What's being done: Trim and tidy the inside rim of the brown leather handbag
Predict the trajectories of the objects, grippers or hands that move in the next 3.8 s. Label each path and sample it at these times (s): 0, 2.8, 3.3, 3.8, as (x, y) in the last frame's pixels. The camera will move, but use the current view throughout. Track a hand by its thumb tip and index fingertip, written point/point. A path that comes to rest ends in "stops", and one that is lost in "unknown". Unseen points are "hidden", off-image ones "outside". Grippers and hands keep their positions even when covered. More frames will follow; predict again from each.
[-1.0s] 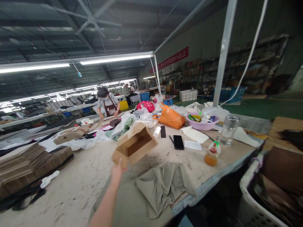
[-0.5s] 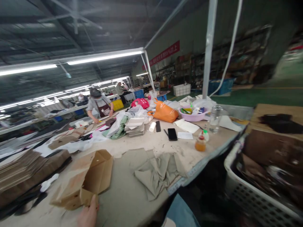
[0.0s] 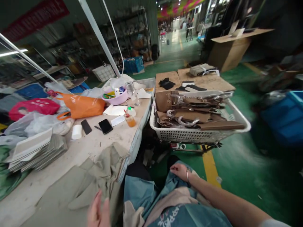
brown leather handbag: (192, 118) (191, 118) (189, 114) (82, 208)
right hand: (172, 170)/(170, 170) (183, 124)/(182, 121) (214, 41)/(196, 63) unknown

